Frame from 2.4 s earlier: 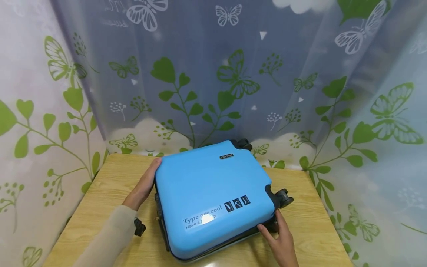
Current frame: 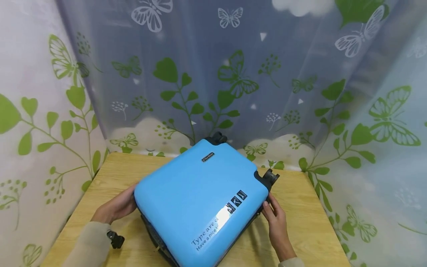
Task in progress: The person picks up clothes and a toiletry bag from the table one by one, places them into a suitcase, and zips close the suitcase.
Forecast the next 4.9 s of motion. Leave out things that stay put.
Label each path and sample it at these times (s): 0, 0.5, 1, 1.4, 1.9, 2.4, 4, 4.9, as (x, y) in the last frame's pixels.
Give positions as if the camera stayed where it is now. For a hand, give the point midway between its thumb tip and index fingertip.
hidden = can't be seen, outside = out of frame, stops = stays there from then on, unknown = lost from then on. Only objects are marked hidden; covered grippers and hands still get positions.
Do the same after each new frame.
light blue hard-shell suitcase: (201, 202) (199, 205) (201, 206) (202, 205) (200, 205) (201, 203) (203, 191) (201, 190)
right hand: (263, 191) (256, 177) (253, 168) (254, 178) (249, 194) (247, 192) (246, 174) (226, 205)

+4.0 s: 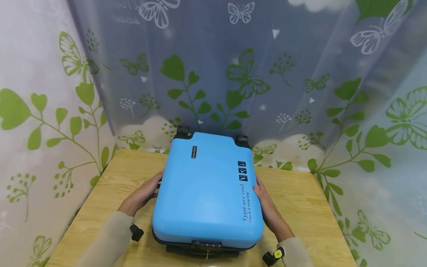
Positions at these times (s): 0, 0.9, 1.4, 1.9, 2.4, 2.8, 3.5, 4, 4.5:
left hand: (171, 168) (175, 168) (183, 184) (194, 208) (200, 237) (200, 247) (199, 255) (209, 255) (203, 254)
right hand: (253, 174) (233, 205) stops

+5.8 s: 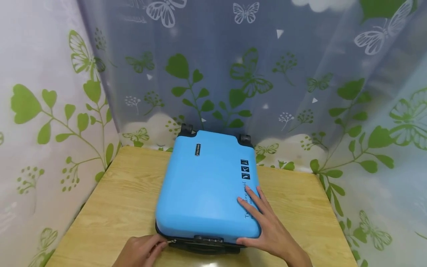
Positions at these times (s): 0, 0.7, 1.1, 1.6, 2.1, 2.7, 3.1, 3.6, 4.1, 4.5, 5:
light blue hard-shell suitcase: (211, 189) (210, 188) (210, 188) (210, 188) (210, 188) (210, 188) (210, 188) (210, 188) (212, 191) (214, 195) (217, 201)
left hand: (169, 240) (151, 218) (157, 195) (160, 184) (167, 176) (173, 155) (177, 141) (181, 137) (180, 138) (174, 146) (169, 157)

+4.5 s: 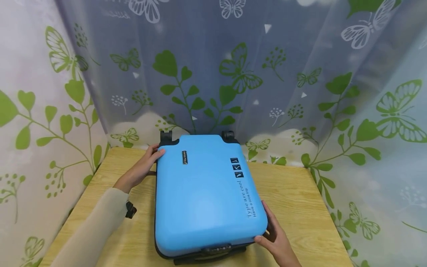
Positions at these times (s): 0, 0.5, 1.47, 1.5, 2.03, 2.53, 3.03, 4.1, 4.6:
light blue hard-shell suitcase: (207, 194) (209, 200) (219, 202) (219, 202) (217, 203) (217, 203) (217, 202) (211, 192) (209, 190)
left hand: (165, 145) (160, 157) (155, 182) (154, 182) (149, 157) (163, 157) (163, 159) (149, 184) (150, 197)
right hand: (256, 210) (264, 208) (281, 195) (281, 194) (282, 197) (277, 205) (276, 205) (268, 179) (265, 175)

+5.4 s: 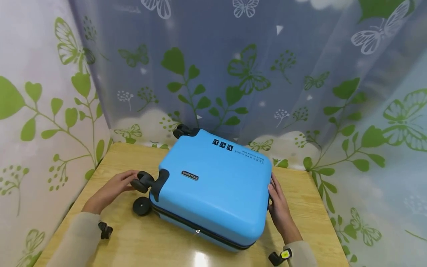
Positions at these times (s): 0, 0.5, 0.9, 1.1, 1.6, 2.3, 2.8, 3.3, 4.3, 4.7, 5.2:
light blue hard-shell suitcase: (211, 188) (211, 187) (211, 186) (211, 186) (211, 181) (209, 177) stops
left hand: (146, 174) (164, 157) (167, 156) (167, 157) (163, 161) (161, 162) (160, 159) (169, 165) (196, 194) (197, 209) (199, 222)

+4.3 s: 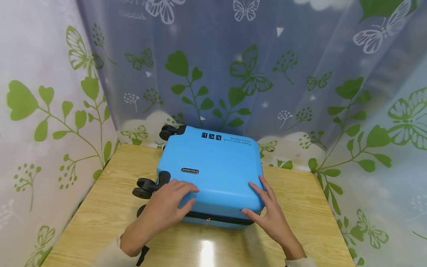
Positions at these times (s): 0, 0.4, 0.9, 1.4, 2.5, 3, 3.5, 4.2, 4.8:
left hand: (198, 193) (199, 208) (201, 222) (210, 226) (178, 217) (163, 214) (155, 211) (148, 203) (146, 181)

